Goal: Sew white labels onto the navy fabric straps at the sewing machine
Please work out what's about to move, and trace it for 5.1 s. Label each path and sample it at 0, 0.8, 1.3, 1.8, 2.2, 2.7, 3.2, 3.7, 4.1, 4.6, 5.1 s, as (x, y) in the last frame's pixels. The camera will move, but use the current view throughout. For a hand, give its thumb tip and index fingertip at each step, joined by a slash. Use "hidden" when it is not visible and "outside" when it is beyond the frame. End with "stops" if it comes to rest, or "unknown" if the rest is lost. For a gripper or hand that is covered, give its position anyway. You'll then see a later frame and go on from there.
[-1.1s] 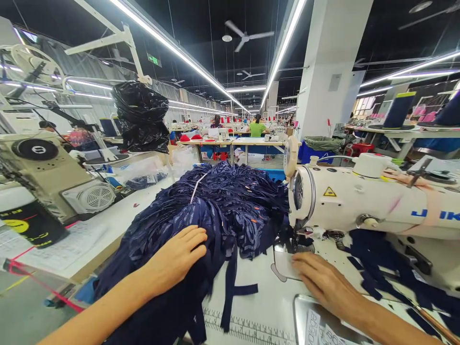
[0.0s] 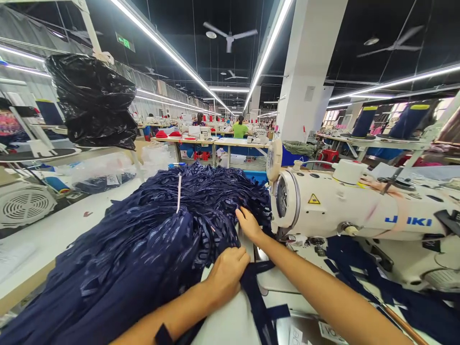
navy fabric strap: (253, 276) (276, 288) (289, 254) (286, 262) (283, 263) (285, 261) (285, 256) (283, 255) (283, 254) (283, 252) (282, 249)
tied bundle of navy fabric pieces: (162, 235) (182, 219) stops
left hand: (234, 275)/(245, 273) (253, 282)/(253, 294) (283, 267)/(285, 277) (275, 288)/(289, 284) (276, 283)/(290, 287) (277, 285)/(288, 284) (276, 284)/(287, 283) (277, 281)/(289, 279) (281, 280)/(292, 270) (282, 275)/(291, 266) (271, 269)/(286, 263)
right hand: (237, 210)/(235, 207) (323, 250)/(322, 251) (305, 267)/(302, 269) (297, 261)/(295, 260) (294, 263)/(294, 265) (291, 257)/(285, 260) (288, 253)/(289, 260) (294, 263)/(283, 259) (296, 259)/(282, 254) (298, 258)/(282, 249) (293, 257)/(282, 249)

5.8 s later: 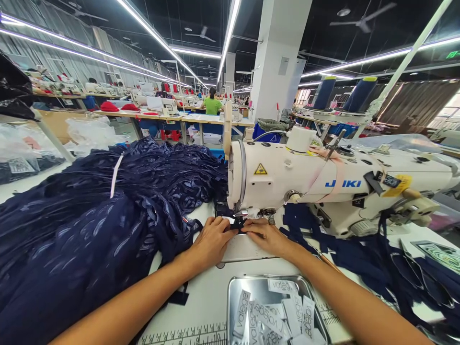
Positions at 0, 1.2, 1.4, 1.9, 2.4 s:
navy fabric strap: (236, 225) (236, 224) (236, 223) (220, 217) (216, 209)
left hand: (224, 238)/(239, 233) (225, 244)/(237, 234) (224, 238)/(238, 230) (225, 229)/(228, 227) (223, 228)/(235, 219)
right hand: (250, 233)/(240, 232) (246, 238)/(239, 233) (247, 238)/(240, 230) (246, 220)/(241, 221) (245, 226)/(242, 226)

